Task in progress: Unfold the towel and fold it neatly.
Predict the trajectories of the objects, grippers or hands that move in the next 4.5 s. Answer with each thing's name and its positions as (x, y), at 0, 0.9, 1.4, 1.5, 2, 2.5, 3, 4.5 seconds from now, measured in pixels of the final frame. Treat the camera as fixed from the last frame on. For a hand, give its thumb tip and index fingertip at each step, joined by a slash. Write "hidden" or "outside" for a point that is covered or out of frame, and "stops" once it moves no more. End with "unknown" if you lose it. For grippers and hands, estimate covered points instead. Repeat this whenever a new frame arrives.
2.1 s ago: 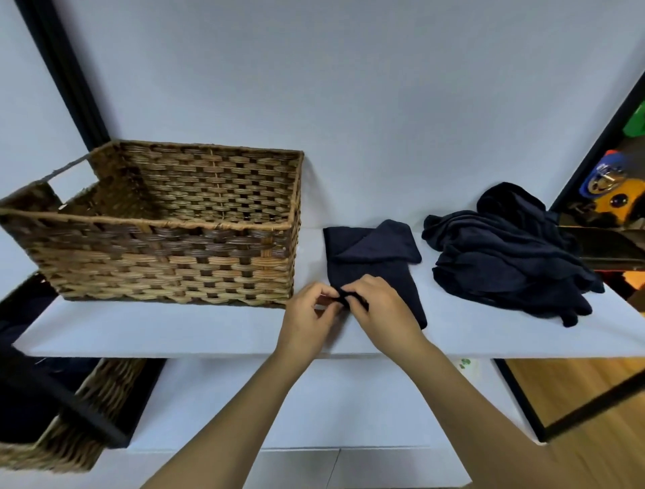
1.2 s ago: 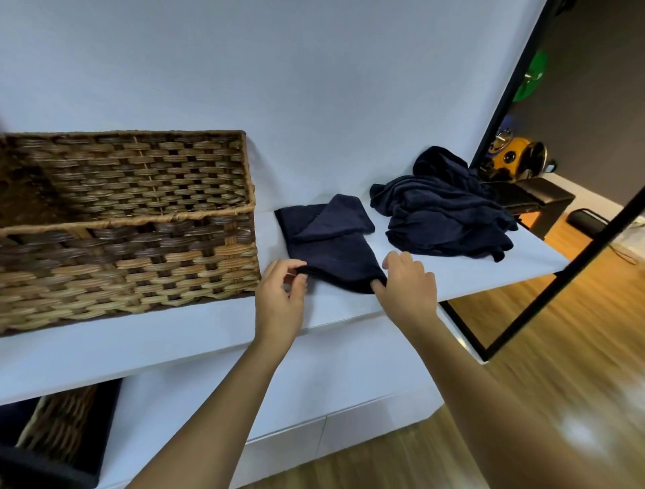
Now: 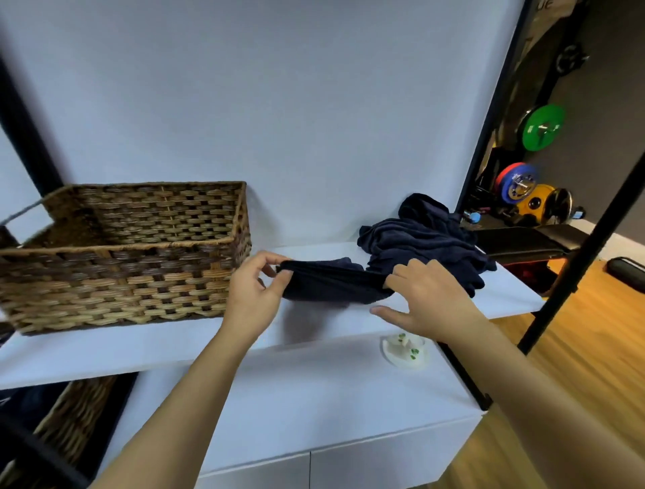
dark navy towel: (335, 281) (398, 267) (336, 199) (329, 160) (329, 289) (326, 293) (326, 285) (323, 281)
left hand: (287, 267)/(290, 262) (323, 175)/(324, 177) (280, 114)/(280, 113) (275, 108)/(276, 106) (291, 347)/(299, 336) (311, 354)/(311, 335) (295, 315)/(288, 324) (314, 329)/(312, 312)
right hand: (383, 293)/(402, 293) (455, 183)/(461, 164) (384, 123)/(380, 120) (380, 120)/(376, 115) (383, 334)/(369, 323) (364, 342)/(361, 323) (364, 309)/(383, 321) (350, 312)/(353, 311)

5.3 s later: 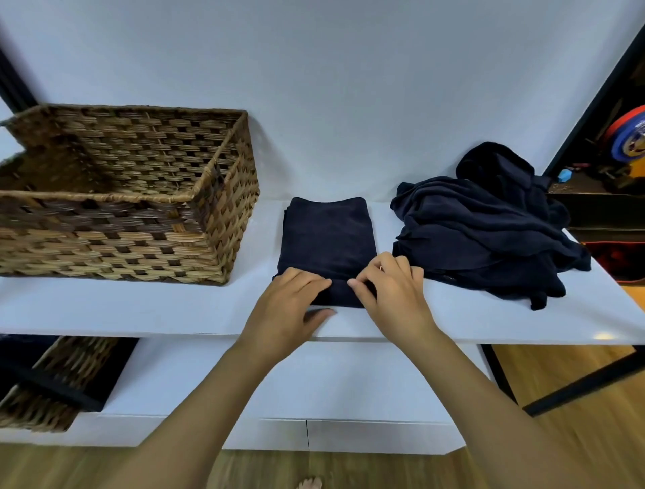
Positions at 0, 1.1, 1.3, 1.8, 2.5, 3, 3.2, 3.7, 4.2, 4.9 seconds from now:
dark navy towel: (329, 252) (331, 242) (331, 243) (333, 249) (336, 246) (342, 252) (339, 260) (339, 255) stops
left hand: (328, 308)/(326, 284) (336, 277)/(318, 270) (324, 283)/(319, 265) (325, 261)/(316, 276) (323, 242)/(310, 260) (329, 268)/(319, 264) (338, 293)/(321, 271) (341, 260)/(324, 258) (335, 225)/(319, 246) (345, 269)/(323, 252)
right hand: (352, 282)/(364, 288) (355, 255)/(367, 266) (348, 265)/(362, 267) (341, 270)/(359, 277) (338, 269)/(354, 260) (340, 276)/(351, 266) (347, 266)/(354, 273) (355, 241)/(366, 258) (346, 243)/(361, 254) (353, 229)/(361, 244)

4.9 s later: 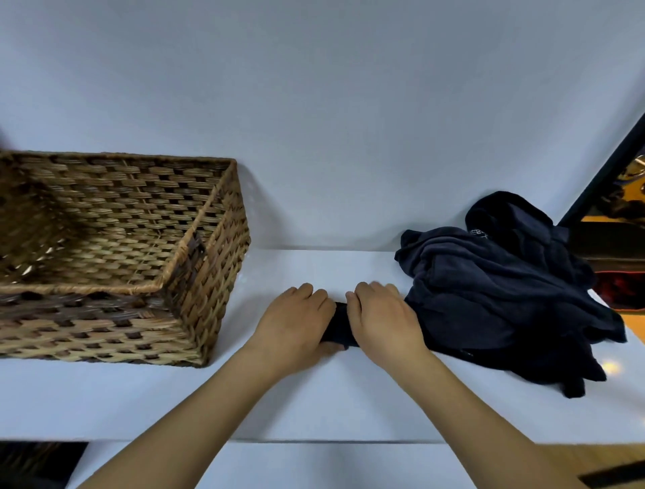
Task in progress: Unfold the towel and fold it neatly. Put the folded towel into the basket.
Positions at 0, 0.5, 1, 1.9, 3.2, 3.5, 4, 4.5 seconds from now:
dark navy towel: (340, 324) (361, 333) (362, 299) (8, 172) (73, 229) (84, 232) (76, 229) (82, 230)
left hand: (346, 344)/(320, 321) (361, 336)/(354, 323) (337, 328)/(349, 259) (22, 205)/(18, 180) (55, 236)/(64, 219) (51, 240)/(73, 218) (52, 236)/(70, 214) (60, 248)/(79, 223)
right hand: (355, 295)/(364, 311) (365, 322)/(364, 326) (327, 308)/(321, 279) (75, 197)/(92, 168) (114, 247)/(114, 207) (123, 246)/(128, 217) (125, 253)/(126, 217) (126, 237)/(127, 222)

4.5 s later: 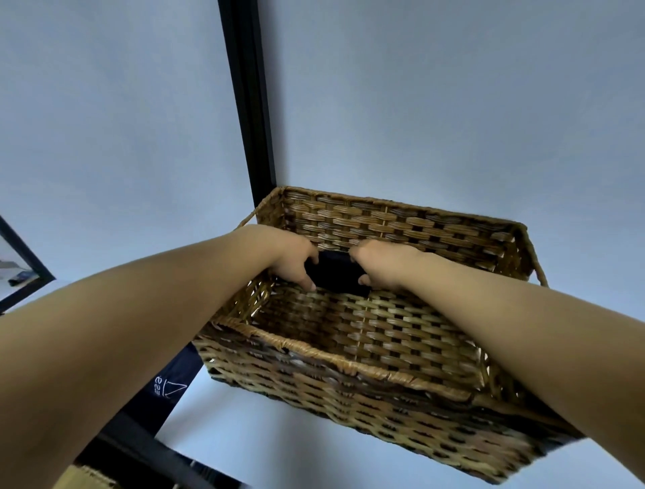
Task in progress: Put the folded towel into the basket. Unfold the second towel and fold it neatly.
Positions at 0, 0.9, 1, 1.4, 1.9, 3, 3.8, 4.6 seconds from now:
dark navy towel: (337, 272) (351, 279) stops
left hand: (314, 286)/(317, 258) outside outside outside outside outside outside outside
right hand: (362, 283)/(358, 265) outside outside outside outside outside outside outside

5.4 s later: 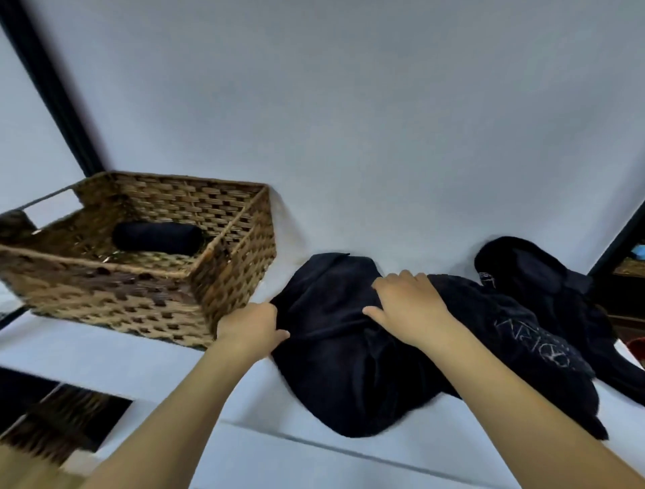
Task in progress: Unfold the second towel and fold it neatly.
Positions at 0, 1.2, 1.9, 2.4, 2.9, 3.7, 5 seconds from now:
dark navy towel with white logo: (343, 343) (285, 419) (239, 455) (239, 456) (227, 469) outside (342, 287)
left hand: (282, 329)/(268, 333) (160, 386)/(162, 406) (159, 408)/(137, 458) (144, 437)/(154, 474) (125, 485)/outside outside (297, 177)/(319, 163)
right hand: (364, 306)/(381, 291) (328, 396)/(372, 409) (320, 414)/(333, 419) (323, 414)/(337, 420) (300, 443)/(316, 452) outside (348, 333)/(350, 285)

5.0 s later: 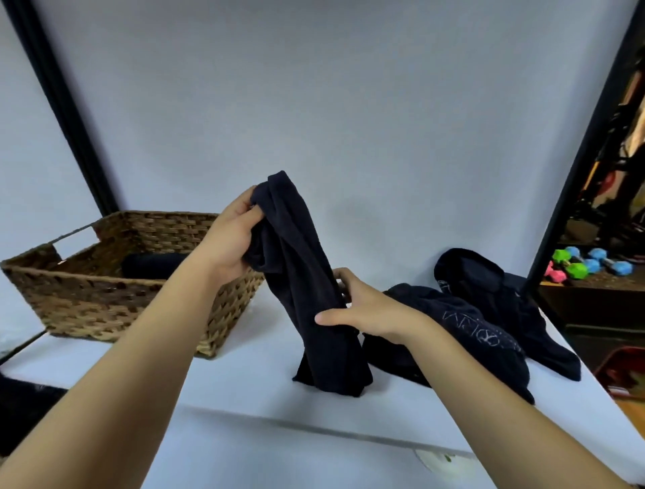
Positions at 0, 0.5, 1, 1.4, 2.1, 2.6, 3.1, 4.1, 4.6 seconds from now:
dark navy towel with white logo: (307, 282) (307, 285) (289, 325) (288, 372) (290, 383) (296, 368) (292, 383) (288, 383) (286, 382)
left hand: (271, 202)/(285, 192) (248, 209)/(259, 211) (244, 261)/(257, 259) (255, 367)/(248, 360) (272, 334)/(272, 335) (284, 326)/(310, 291) (320, 325)/(322, 335) (321, 308)/(331, 304) (320, 306)/(325, 307)
right hand: (314, 317)/(317, 284) (338, 279)/(349, 283) (329, 317)/(338, 317) (352, 401)/(356, 389) (375, 367)/(370, 370) (345, 309)/(345, 315) (331, 328)/(330, 330) (333, 308)/(333, 306) (332, 303)/(328, 300)

